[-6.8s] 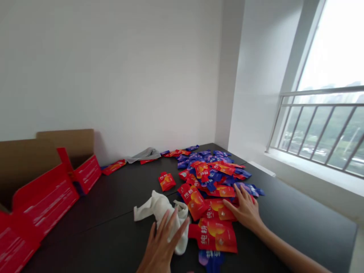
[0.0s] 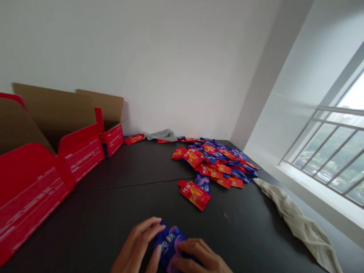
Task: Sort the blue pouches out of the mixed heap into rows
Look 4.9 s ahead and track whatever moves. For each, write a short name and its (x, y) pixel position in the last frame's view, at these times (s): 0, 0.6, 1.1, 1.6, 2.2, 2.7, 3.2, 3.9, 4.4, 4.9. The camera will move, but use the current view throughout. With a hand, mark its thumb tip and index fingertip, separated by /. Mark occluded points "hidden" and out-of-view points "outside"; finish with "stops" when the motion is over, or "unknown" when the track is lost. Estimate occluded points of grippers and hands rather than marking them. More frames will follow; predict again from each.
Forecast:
blue pouch: (202, 183) (202, 183) (202, 183) (202, 183) (202, 183) (202, 183) (202, 183) (204, 194) (164, 226) (160, 250)
red pouch: (195, 195) (195, 195) (189, 191) (168, 227) (173, 187) (197, 206) (244, 200) stops

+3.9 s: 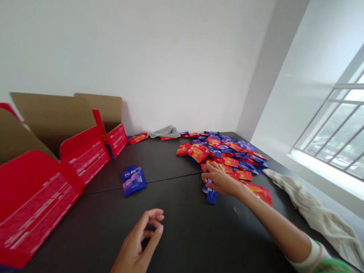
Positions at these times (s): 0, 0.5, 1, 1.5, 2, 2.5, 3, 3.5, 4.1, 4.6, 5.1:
blue pouch: (210, 190) (169, 228) (166, 254) (164, 172) (142, 187) (132, 183) (138, 185) stops
red pouch: hidden hidden hidden hidden hidden hidden (198, 155) (177, 173) (155, 243) (165, 191) (157, 210)
left hand: (162, 224)/(162, 215) (164, 228)/(164, 227) (167, 230)/(165, 235) (157, 223)/(159, 226) (153, 227)/(156, 219) (152, 233)/(154, 223) (156, 230)/(157, 219) (150, 216)/(154, 207) (152, 217)/(153, 216) (152, 214)/(149, 206) (157, 219)/(152, 229)
right hand: (206, 186)/(205, 184) (176, 216)/(180, 215) (166, 218)/(176, 234) (169, 158)/(171, 168) (139, 181)/(148, 167) (121, 185)/(130, 175) (196, 163)/(199, 153) (178, 181)/(184, 174) (150, 222)/(147, 231) (163, 180)/(164, 185) (157, 193)/(154, 203)

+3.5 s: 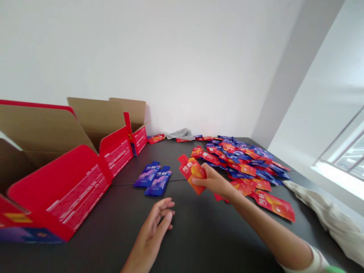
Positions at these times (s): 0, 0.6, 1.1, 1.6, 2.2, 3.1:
red pouch: (193, 174) (173, 238) (182, 190) (176, 207) (189, 183) (164, 187)
left hand: (170, 212)/(172, 204) (171, 213)/(171, 213) (171, 210)/(167, 202) (176, 215)/(171, 224) (169, 212)/(166, 202) (165, 229)/(167, 213)
right hand: (193, 182)/(199, 175) (170, 217)/(167, 226) (181, 179)/(181, 184) (176, 191)/(173, 200) (185, 173)/(187, 178) (160, 176)/(160, 178)

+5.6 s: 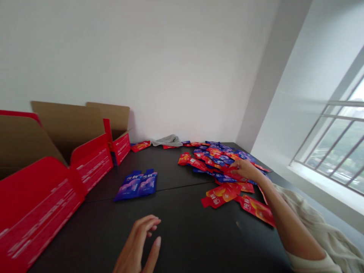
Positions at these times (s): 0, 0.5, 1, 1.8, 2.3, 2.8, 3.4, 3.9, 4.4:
blue pouch: hidden hidden hidden (146, 250) (150, 255) (163, 188) (156, 192) (156, 184) (154, 184)
right hand: (232, 173)/(230, 174) (217, 166)/(218, 158) (221, 168)/(220, 170) (152, 239)/(156, 222) (161, 215)/(169, 225) (170, 172)/(172, 179) (186, 182)/(188, 176) (161, 209)/(160, 195) (150, 201)/(153, 178)

